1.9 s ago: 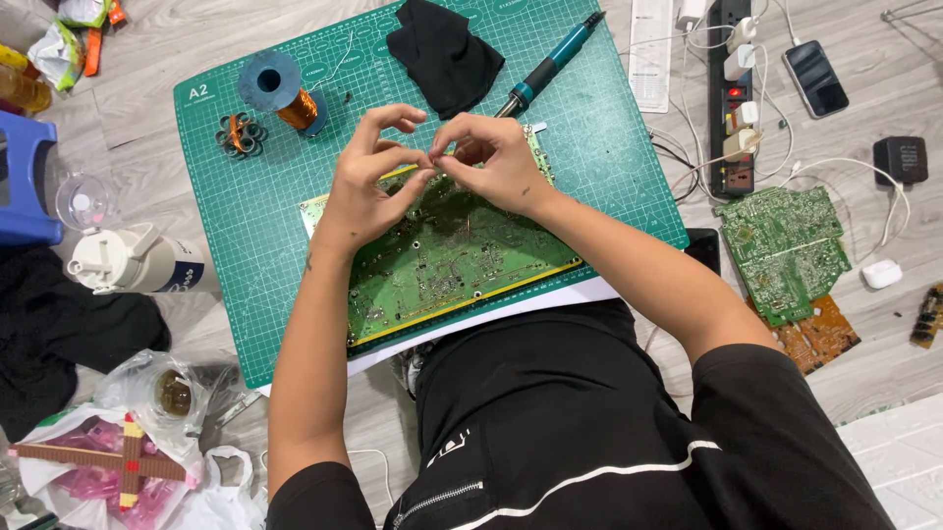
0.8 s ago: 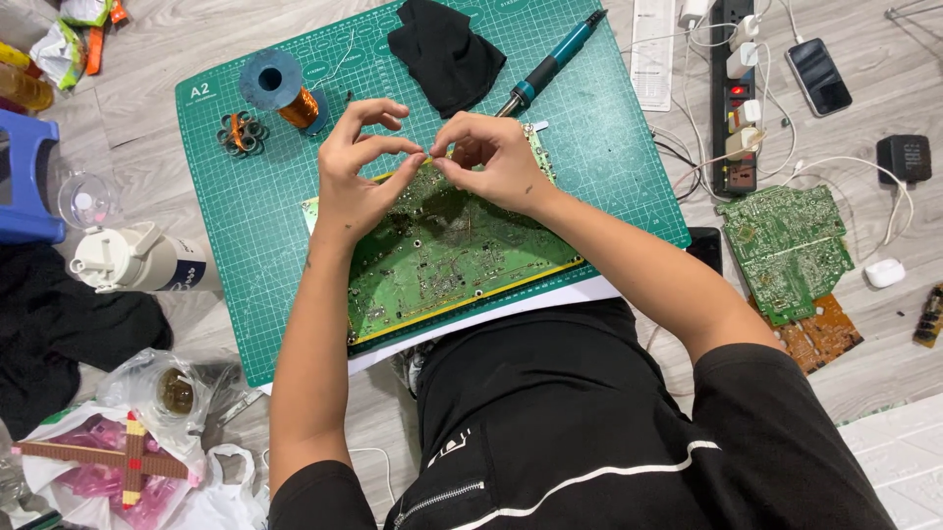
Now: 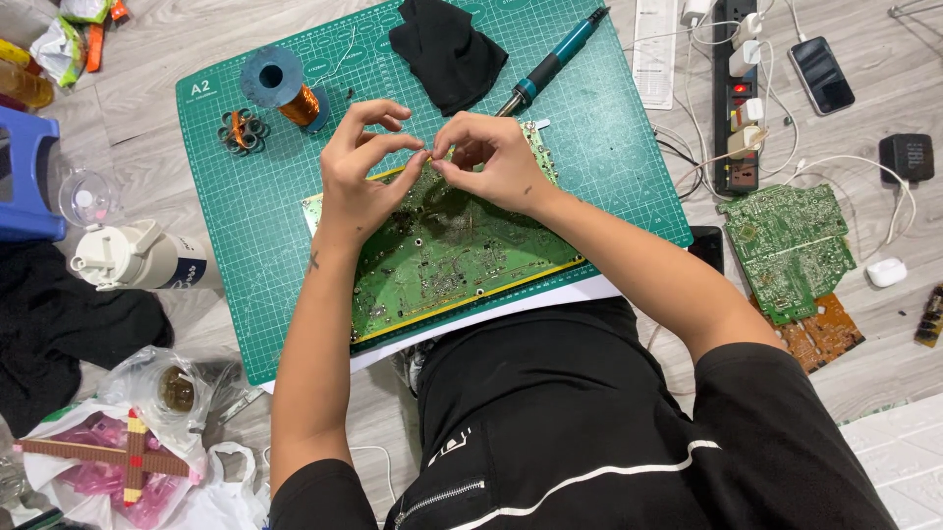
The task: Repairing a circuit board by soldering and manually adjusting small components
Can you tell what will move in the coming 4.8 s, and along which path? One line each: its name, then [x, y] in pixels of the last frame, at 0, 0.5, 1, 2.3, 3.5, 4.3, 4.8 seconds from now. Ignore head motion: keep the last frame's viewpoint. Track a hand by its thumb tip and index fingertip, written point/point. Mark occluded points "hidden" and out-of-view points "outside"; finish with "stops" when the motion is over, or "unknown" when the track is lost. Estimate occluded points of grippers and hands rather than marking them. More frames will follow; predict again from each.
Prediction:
left hand: [425, 144]/[422, 143] [424, 147]/[425, 152] [431, 165]/[426, 169] [419, 160]/[412, 160] [421, 169]/[418, 164] stops

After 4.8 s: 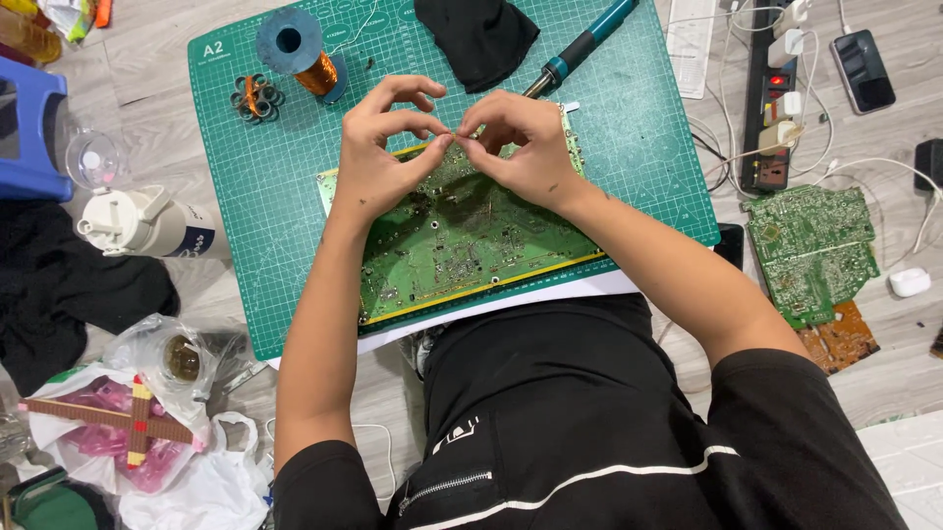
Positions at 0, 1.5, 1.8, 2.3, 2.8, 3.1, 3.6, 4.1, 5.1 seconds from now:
left hand: [447, 142]/[444, 141] [458, 155]/[454, 141] [453, 151]/[451, 142] [448, 140]/[443, 137] [443, 136]/[440, 136] [433, 132]/[430, 127] [250, 219]/[244, 213] [243, 280]/[240, 282] [221, 271]/[215, 262]
right hand: [462, 145]/[466, 135] [472, 143]/[473, 135] [466, 153]/[467, 140] outside/[524, 518] [631, 511]/[654, 513] outside/[609, 520] [697, 197]/[705, 199] [725, 188]/[723, 187] [524, 401]/[513, 419]

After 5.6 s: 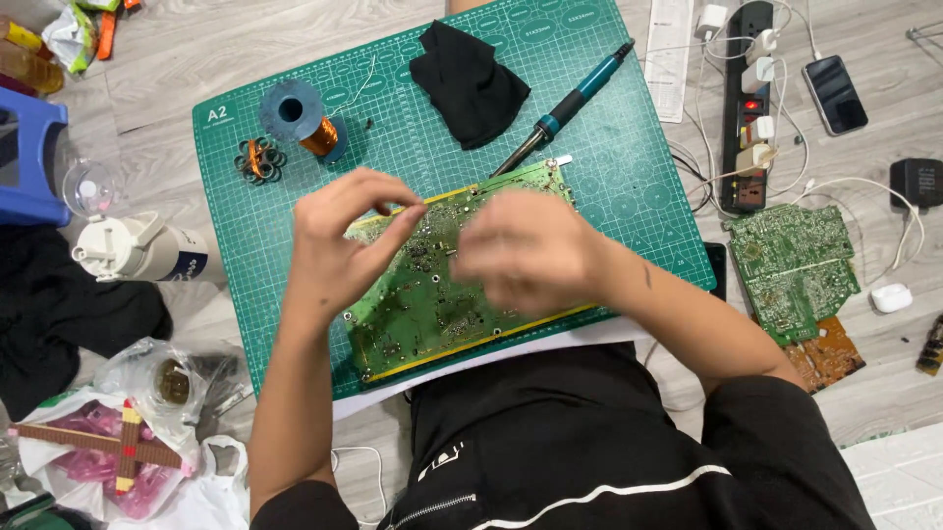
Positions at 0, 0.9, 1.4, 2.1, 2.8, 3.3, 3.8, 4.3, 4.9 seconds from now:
left hand: [420, 205]/[421, 206] [440, 197]/[443, 196] [442, 189]/[446, 190] [432, 188]/[443, 180] [449, 208]/[453, 200] [441, 200]/[451, 196] [447, 212]/[451, 205] stops
right hand: [465, 265]/[458, 270] [464, 202]/[460, 191] [461, 208]/[458, 194] [464, 196]/[469, 184] [464, 201]/[468, 191] [462, 204]/[466, 196] stops

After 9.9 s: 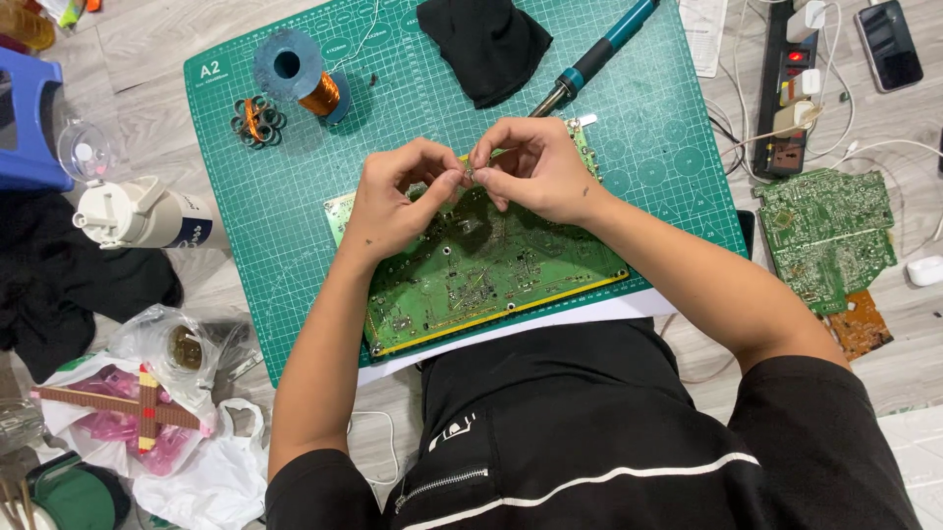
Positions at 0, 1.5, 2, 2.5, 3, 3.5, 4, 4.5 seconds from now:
thin piece of wire: [467, 174] [466, 192] [463, 190] [462, 188] [462, 189] [465, 194] stops
left hand: [457, 172]/[459, 170] [457, 201]/[461, 193] [461, 195]/[453, 194] [456, 178]/[450, 184] [453, 185]/[453, 181] [452, 187]/[458, 186] [459, 199]/[461, 196] [460, 195]/[467, 194]
right hand: [479, 175]/[476, 165] [473, 191]/[475, 184] [473, 190]/[471, 182] [472, 188]/[469, 185] [474, 193]/[468, 191] [471, 195]/[467, 195] [476, 203]/[470, 201] [475, 200]/[476, 201]

